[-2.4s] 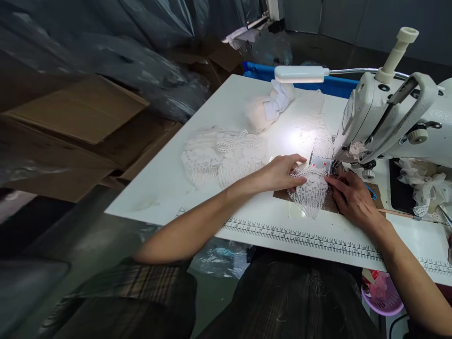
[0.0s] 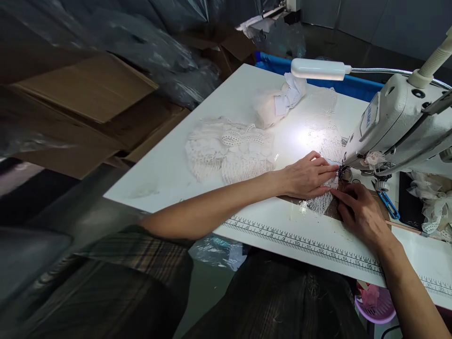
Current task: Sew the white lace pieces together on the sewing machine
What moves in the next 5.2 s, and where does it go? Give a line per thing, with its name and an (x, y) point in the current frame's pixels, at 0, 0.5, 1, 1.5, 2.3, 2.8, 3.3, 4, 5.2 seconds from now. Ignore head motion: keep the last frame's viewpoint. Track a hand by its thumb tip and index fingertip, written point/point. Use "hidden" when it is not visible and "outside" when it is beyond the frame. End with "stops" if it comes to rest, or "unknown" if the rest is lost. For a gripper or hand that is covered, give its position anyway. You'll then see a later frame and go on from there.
white fringed lace piece: (323, 193) (325, 193) (325, 197) (328, 189) (330, 178) (331, 178) (331, 181) (332, 177) (331, 164)
left hand: (331, 189)/(336, 178) (331, 188)/(338, 178) (332, 188)/(331, 187) (330, 190)/(334, 179) (333, 182)/(337, 164) (330, 194)/(329, 190) (332, 190)/(328, 192) (333, 194)/(327, 197) (328, 198)/(332, 188)
right hand: (341, 201)/(329, 191) (341, 199)/(330, 190) (342, 198)/(331, 191) (343, 195)/(335, 183) (361, 190)/(354, 184) (360, 190)/(350, 184) (338, 200)/(333, 192) (344, 196)/(335, 183) (345, 193)/(336, 180)

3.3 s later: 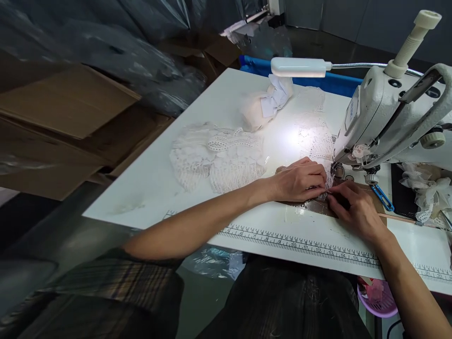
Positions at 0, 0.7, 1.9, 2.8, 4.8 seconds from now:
white fringed lace piece: (323, 179) (325, 174) (324, 163) (320, 153) (302, 172)
left hand: (325, 188)/(321, 191) (327, 192)/(321, 195) (322, 196)/(325, 187) (324, 192)/(329, 178) (306, 150)/(315, 151)
right hand: (331, 197)/(327, 190) (338, 193)/(328, 181) (338, 190)/(330, 177) (352, 179)/(345, 181) (318, 121)/(314, 132)

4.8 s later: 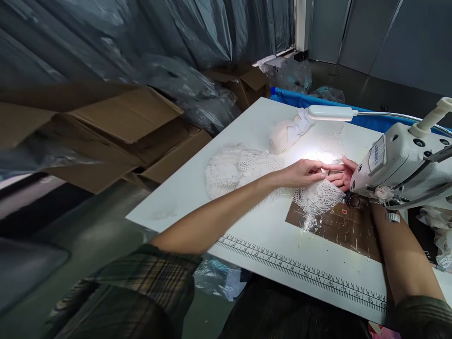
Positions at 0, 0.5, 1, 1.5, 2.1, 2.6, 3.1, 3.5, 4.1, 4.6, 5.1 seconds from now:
white fringed lace piece: (318, 195) (320, 195) (320, 193) (325, 189) (325, 180) stops
left hand: (326, 177)/(333, 177) (320, 187)/(329, 177) (318, 179)/(324, 172) (322, 176)/(316, 176) (348, 332)/(337, 326) (347, 315)/(330, 322) (345, 311)/(327, 320) (348, 315)/(331, 320) (347, 315)/(332, 320) (346, 314)/(331, 319) (366, 328)/(348, 310)
right hand: (337, 151)/(332, 158) (335, 157)/(321, 175) unknown

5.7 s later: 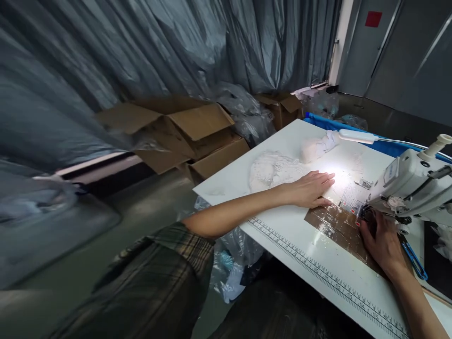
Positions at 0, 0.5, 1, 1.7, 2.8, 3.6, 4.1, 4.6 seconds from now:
white fringed lace piece: hidden (277, 179) (285, 184) (341, 263) (352, 232) (333, 224) stops
left hand: (332, 204)/(334, 184) (280, 167)/(280, 166) (293, 174)/(284, 177) (342, 243)/(343, 233) (347, 236)/(350, 223) (338, 219)/(337, 198) (336, 215)/(335, 199) (336, 214)/(335, 198)
right hand: (363, 220)/(367, 211) (362, 221)/(367, 207) (365, 228)/(366, 217) (360, 269)/(374, 272) (359, 231)/(357, 227) (352, 224)/(346, 212) (355, 231)/(347, 219) (353, 243)/(341, 232)

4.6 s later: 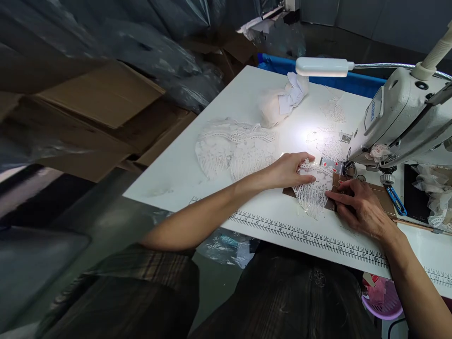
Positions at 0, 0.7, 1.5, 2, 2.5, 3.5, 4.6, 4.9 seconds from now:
white fringed lace piece: (314, 186) (313, 185) (320, 193) (328, 190) (328, 190) (334, 186) (337, 172) (338, 171)
left hand: (315, 178)/(313, 160) (317, 175)/(312, 158) (329, 186)/(330, 177) (336, 182)/(338, 174) (336, 181)/(340, 175) (336, 186)/(338, 178) (334, 186)/(337, 182) (335, 183)/(332, 184)
right hand: (338, 202)/(324, 195) (337, 201)/(324, 193) (341, 198)/(327, 190) (347, 194)/(334, 188) (347, 193)/(333, 190) (346, 189)/(337, 180) (361, 185)/(350, 181) (342, 198)/(344, 183)

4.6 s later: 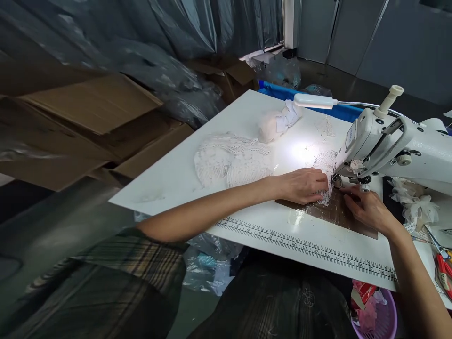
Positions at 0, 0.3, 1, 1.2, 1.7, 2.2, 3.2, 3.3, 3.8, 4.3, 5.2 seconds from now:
white fringed lace piece: (326, 184) (326, 183) (325, 188) (324, 188) (324, 184) (324, 185) (325, 183) (325, 180) (325, 175) (324, 169) (320, 163)
left hand: (323, 197)/(326, 194) (324, 193)/(321, 195) (326, 191)/(324, 194) (324, 184)/(326, 187) (321, 190)/(323, 196) (324, 197)/(323, 200) (322, 209)/(319, 204) (322, 208)/(320, 204) (322, 206)/(324, 198) (322, 204)/(326, 193) (325, 203)/(330, 183)
right hand: (346, 196)/(337, 192) (330, 207)/(331, 194) (337, 198)/(331, 191) (336, 201)/(328, 194) (334, 209)/(320, 204) (339, 204)/(326, 198) (338, 201)/(326, 194) (337, 201)/(327, 193) (336, 197)/(329, 187) (338, 200)/(328, 190) (350, 183)/(344, 196)

